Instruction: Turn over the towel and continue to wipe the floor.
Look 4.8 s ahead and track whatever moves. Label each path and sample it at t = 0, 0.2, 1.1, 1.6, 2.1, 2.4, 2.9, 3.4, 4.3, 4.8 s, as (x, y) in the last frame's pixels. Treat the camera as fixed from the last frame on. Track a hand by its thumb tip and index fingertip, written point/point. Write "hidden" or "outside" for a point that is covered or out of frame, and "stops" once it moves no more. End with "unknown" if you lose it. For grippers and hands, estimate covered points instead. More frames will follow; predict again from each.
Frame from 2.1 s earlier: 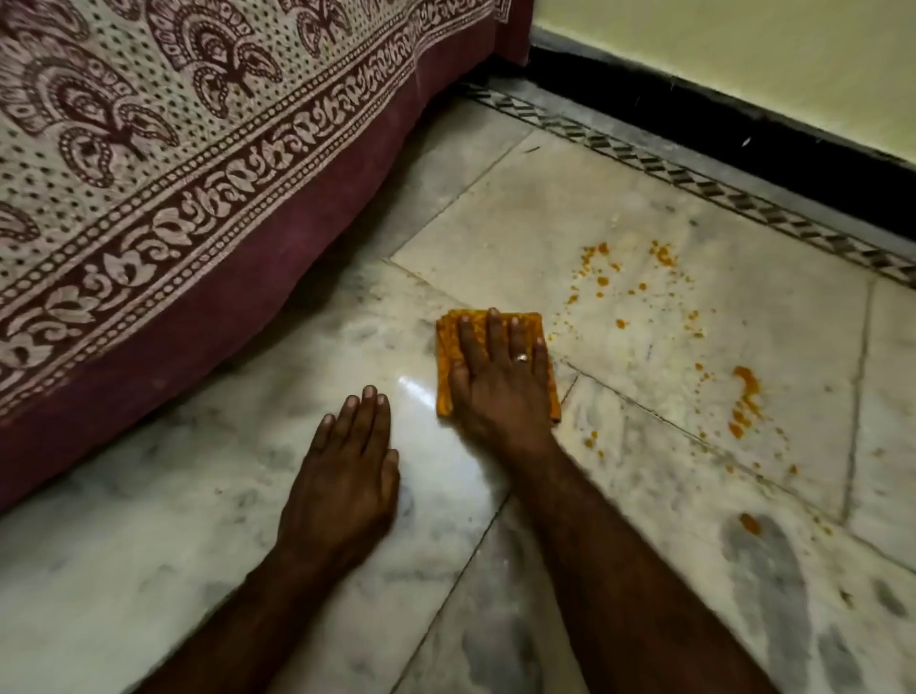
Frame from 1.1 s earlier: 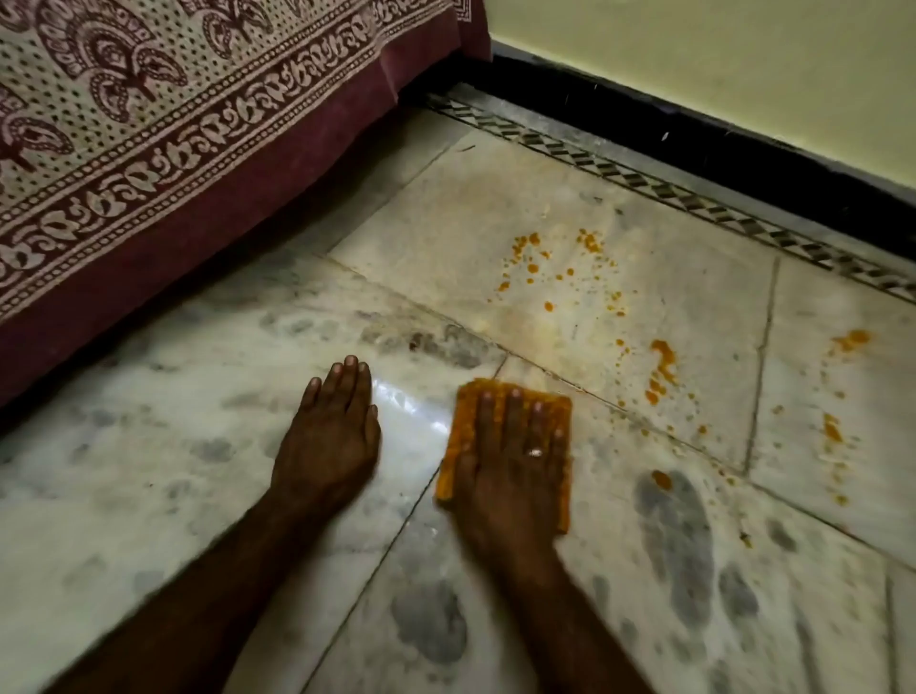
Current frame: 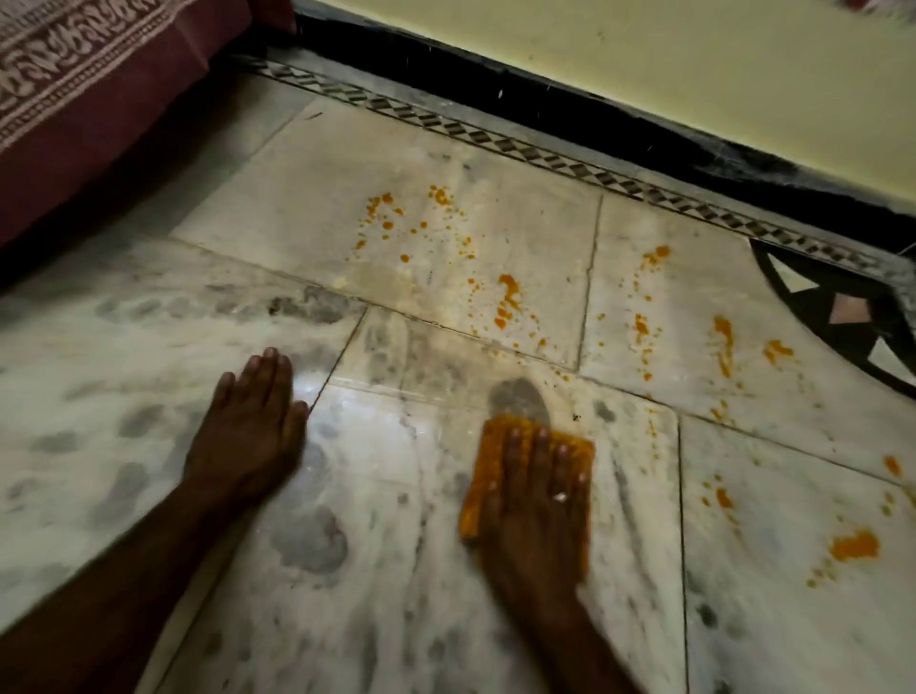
orange patterned towel: (528, 494) (478, 456) (697, 519) (705, 508) (754, 559) (854, 688) (910, 618) (908, 576) (808, 682) (714, 632)
left hand: (298, 404)/(278, 361) (411, 442)/(403, 398) (467, 454)/(449, 401) (583, 500)/(557, 449) (665, 501)/(652, 448) (666, 505)/(650, 449) (737, 521)/(731, 468) (732, 525)/(725, 469) (725, 570)/(700, 515) (689, 604)/(640, 517)
right hand: (499, 489)/(523, 440) (445, 451)/(459, 401) (672, 507)/(696, 466) (676, 496)/(692, 457) (722, 544)/(737, 494) (817, 668)/(848, 631) (877, 594)/(896, 559) (882, 554)/(896, 521) (745, 642)/(787, 622) (661, 643)/(647, 585)

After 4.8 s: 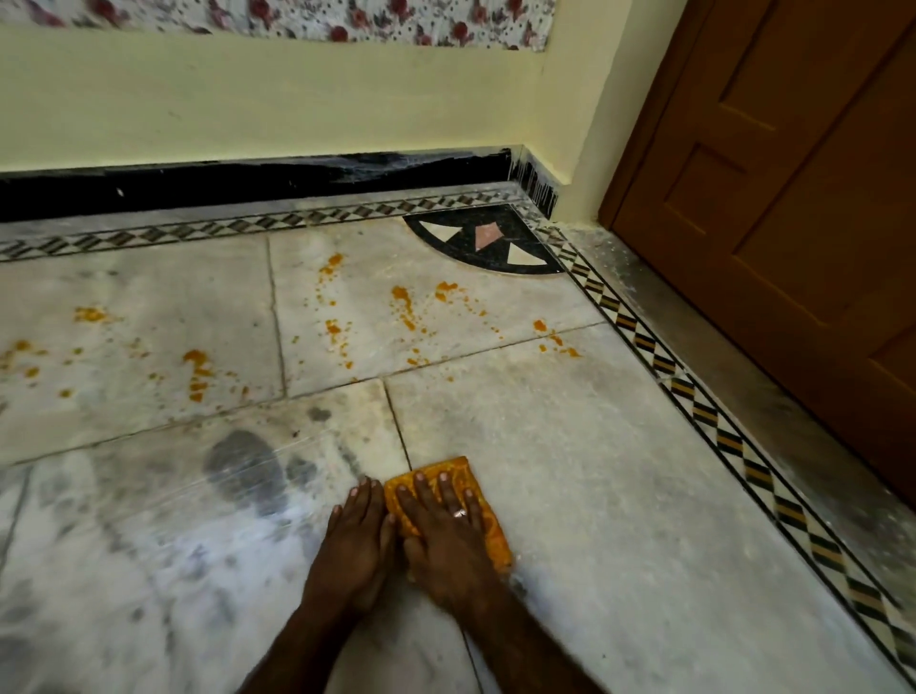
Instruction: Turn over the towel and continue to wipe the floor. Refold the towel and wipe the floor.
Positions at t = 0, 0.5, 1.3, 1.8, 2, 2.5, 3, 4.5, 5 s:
orange patterned towel: (448, 518) (346, 587) (327, 568) (344, 577) (337, 560) (324, 533) (361, 470) (329, 436) (341, 513)
left hand: (386, 518)/(370, 475) (313, 491)/(319, 487) (301, 518)/(322, 513) (314, 525)/(306, 478) (284, 490)/(297, 474) (266, 484)/(275, 464) (288, 498)/(316, 477) (20, 421)/(109, 364) (191, 536)/(208, 482)
right hand: (403, 557)/(402, 519) (331, 531)/(326, 513) (292, 692)/(299, 572) (345, 567)/(362, 498) (360, 523)/(354, 491) (347, 415)/(340, 410) (372, 370)/(363, 353) (473, 186)/(465, 161) (453, 446)/(441, 444)

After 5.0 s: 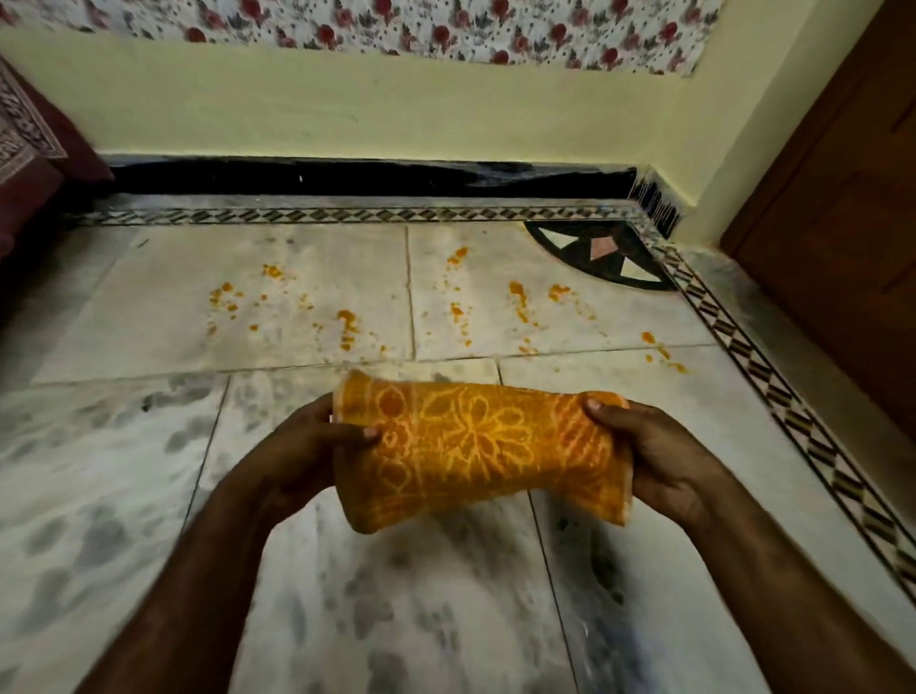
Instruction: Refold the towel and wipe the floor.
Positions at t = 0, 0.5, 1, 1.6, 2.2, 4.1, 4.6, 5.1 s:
orange patterned towel: (484, 444) (484, 426) (491, 408) (504, 417) (478, 416) (450, 347) (416, 395) (433, 372)
left hand: (379, 432)/(385, 399) (384, 393)/(381, 388) (353, 389)/(352, 363) (388, 415)/(382, 356) (379, 381)/(389, 368) (452, 305)/(486, 198) (362, 321)/(382, 231) (334, 338)/(348, 246)
right hand: (584, 409)/(569, 408) (587, 396)/(570, 376) (622, 390)/(613, 374) (643, 413)/(646, 391) (598, 433)/(597, 429) (534, 420)/(473, 448) (495, 445)/(464, 425) (561, 418)/(553, 396)

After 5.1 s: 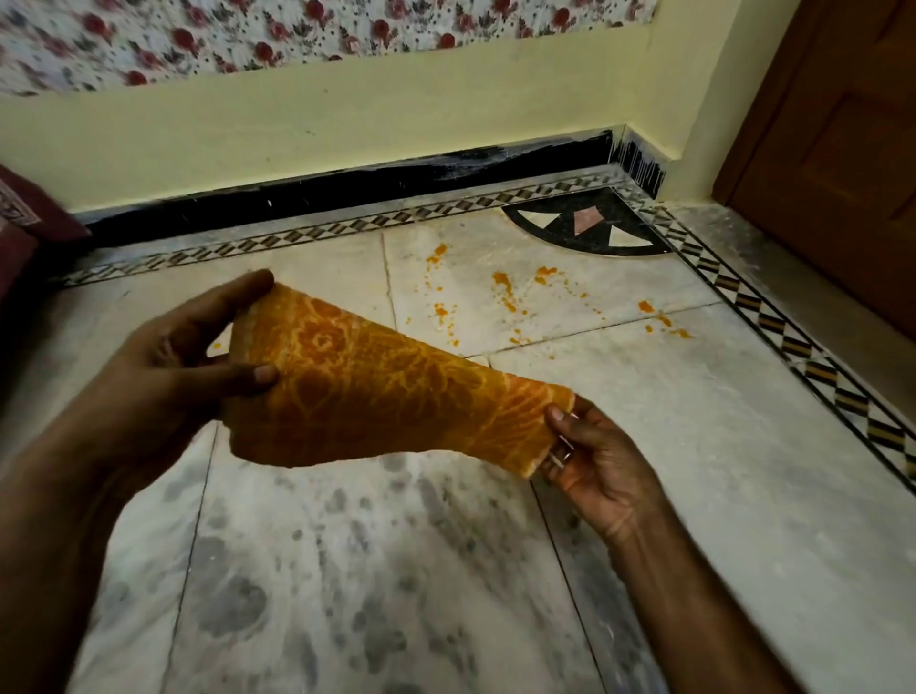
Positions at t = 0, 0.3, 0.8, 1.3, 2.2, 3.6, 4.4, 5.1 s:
orange patterned towel: (394, 389) (428, 395) (465, 375) (460, 433) (585, 461) (619, 392) (606, 357) (624, 346)
left hand: (271, 374)/(271, 273) (291, 396)/(284, 316) (319, 373)/(294, 381) (400, 397)/(404, 406) (545, 415)/(549, 413) (541, 394)/(509, 383) (544, 381)/(512, 362) (564, 354)/(541, 329)
right hand: (544, 416)/(537, 391) (573, 396)/(571, 349) (604, 310)/(600, 308) (485, 389)/(509, 360) (605, 386)/(596, 415) (578, 385)/(611, 349) (565, 352)/(582, 319) (590, 340)/(597, 314)

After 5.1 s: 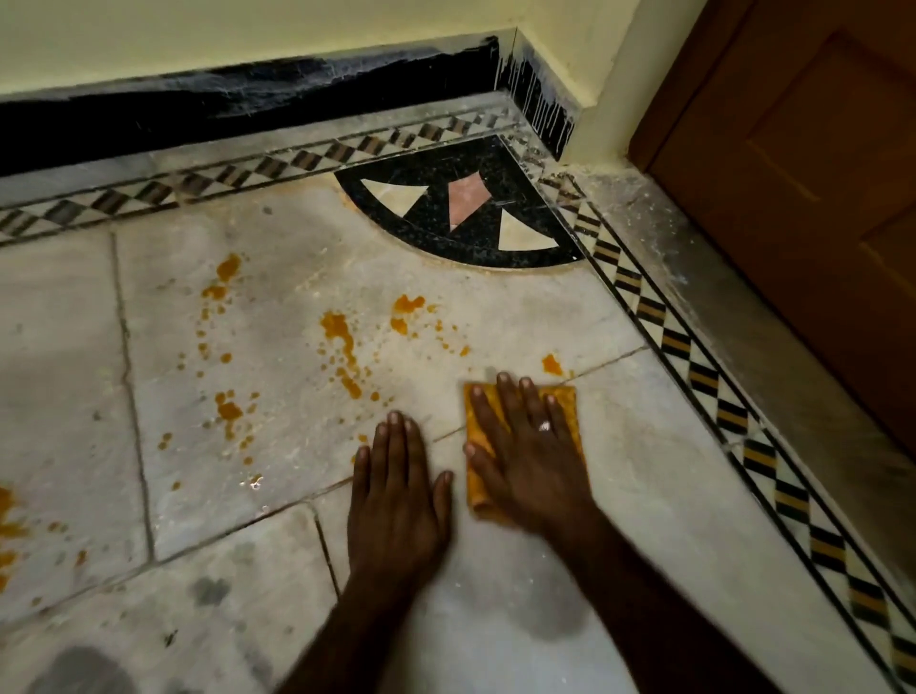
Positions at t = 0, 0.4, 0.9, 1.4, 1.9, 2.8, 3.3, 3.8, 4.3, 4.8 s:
orange patterned towel: (524, 451) (512, 487) (589, 448) (591, 419) (452, 384) (298, 481) (302, 505) (263, 544) (260, 536) (243, 506)
left hand: (438, 472)/(401, 424) (425, 450)/(397, 404) (416, 450)/(389, 404) (390, 456)/(363, 410) (333, 465)/(303, 422) (231, 527)/(207, 483) (224, 527)/(199, 484) (133, 577)/(96, 529) (121, 574)/(89, 532) (89, 593)/(56, 550)
right hand: (475, 444)/(485, 389) (467, 481)/(484, 426) (550, 440)/(581, 394) (556, 418)/(583, 371) (414, 389)/(418, 339) (255, 495)/(247, 432) (257, 519)/(259, 452) (218, 563)/(221, 488) (222, 558)/(231, 482) (210, 524)/(215, 452)

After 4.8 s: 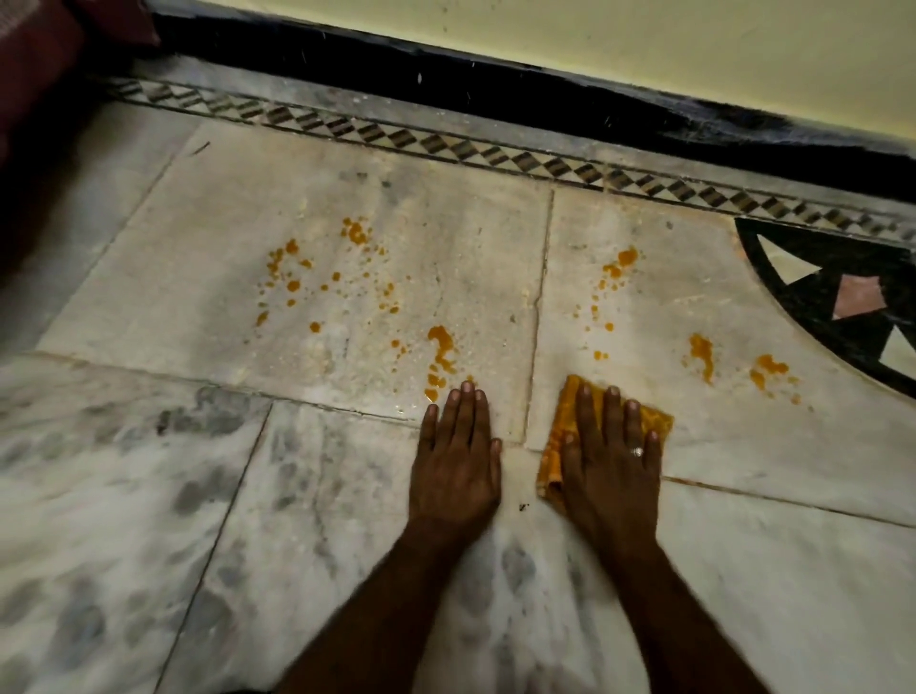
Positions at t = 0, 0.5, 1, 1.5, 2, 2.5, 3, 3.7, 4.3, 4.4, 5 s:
orange patterned towel: (603, 449) (533, 395) (450, 364) (408, 362) (330, 376) (314, 374) (319, 356) (298, 343) (296, 302) (299, 282) (327, 256)
left hand: (489, 440)/(471, 397) (366, 407)/(348, 364) (358, 404)/(339, 361) (349, 400)/(328, 365) (262, 367)/(233, 337) (250, 362)/(221, 335) (246, 363)/(217, 336) (228, 325)/(204, 300) (249, 333)/(229, 301) (247, 331)/(229, 301) (271, 305)/(246, 283)
right hand: (575, 447)/(593, 396) (504, 390)/(520, 345) (419, 365)/(425, 319) (375, 362)/(378, 315) (290, 377)/(293, 329) (269, 379)/(272, 329) (283, 362)/(282, 314) (260, 355)/(248, 305) (261, 310)/(252, 269) (267, 285)/(256, 250) (295, 257)/(291, 225)

